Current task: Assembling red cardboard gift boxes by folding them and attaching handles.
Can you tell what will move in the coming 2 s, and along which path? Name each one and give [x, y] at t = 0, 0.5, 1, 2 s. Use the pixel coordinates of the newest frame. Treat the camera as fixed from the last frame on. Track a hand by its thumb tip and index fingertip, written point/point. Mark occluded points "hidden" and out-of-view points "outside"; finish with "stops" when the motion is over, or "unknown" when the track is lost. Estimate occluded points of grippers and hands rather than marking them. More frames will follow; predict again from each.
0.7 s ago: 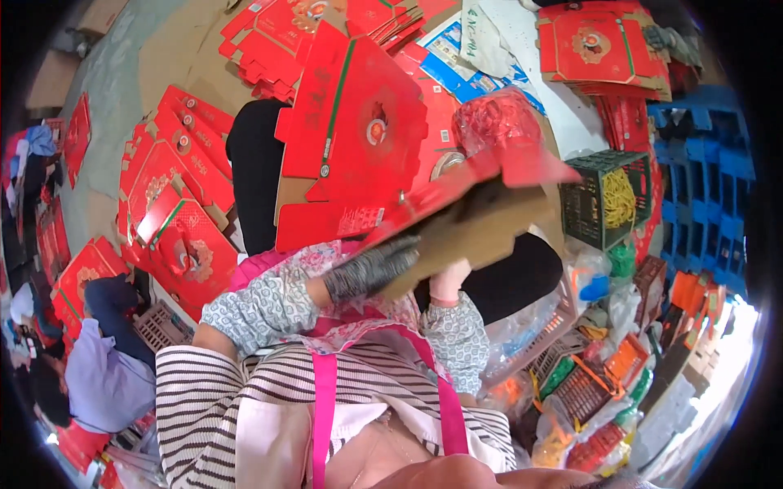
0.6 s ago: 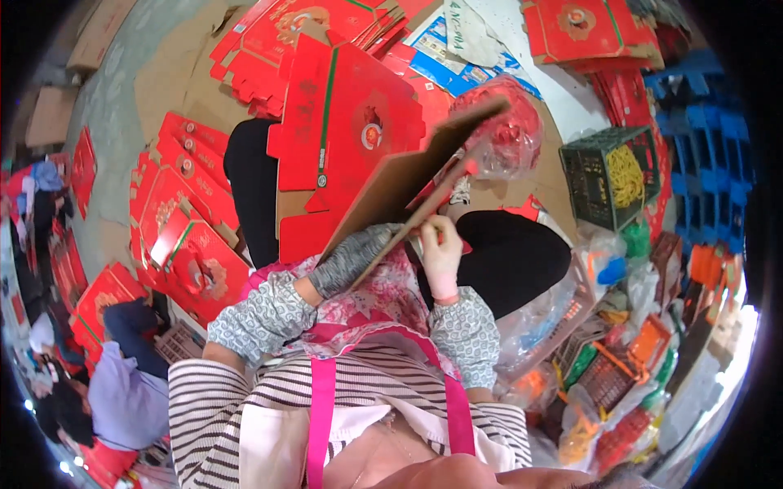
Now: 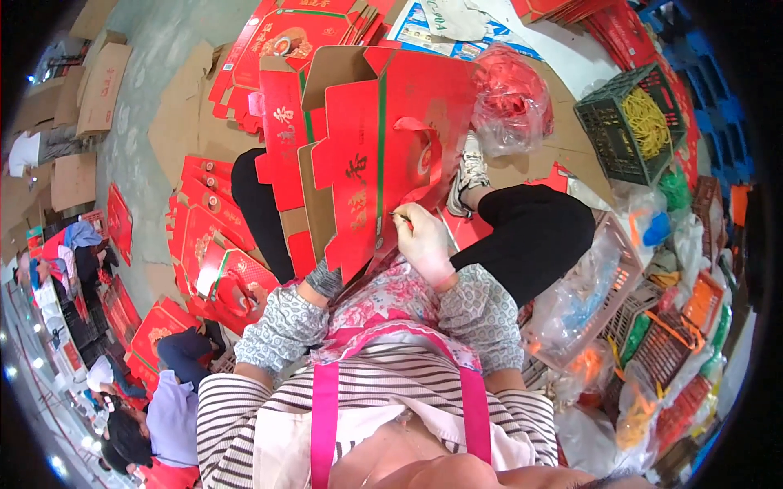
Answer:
red cardboard gift box: [385, 153] [374, 157] [369, 151] [372, 150]
left hand: [372, 237]/[375, 217] [355, 235]/[371, 219] [353, 232]/[363, 214] [377, 233]/[379, 221]
right hand: [398, 219]/[400, 214] [393, 221]/[394, 212] [382, 222]/[385, 215] [394, 215]/[396, 210]

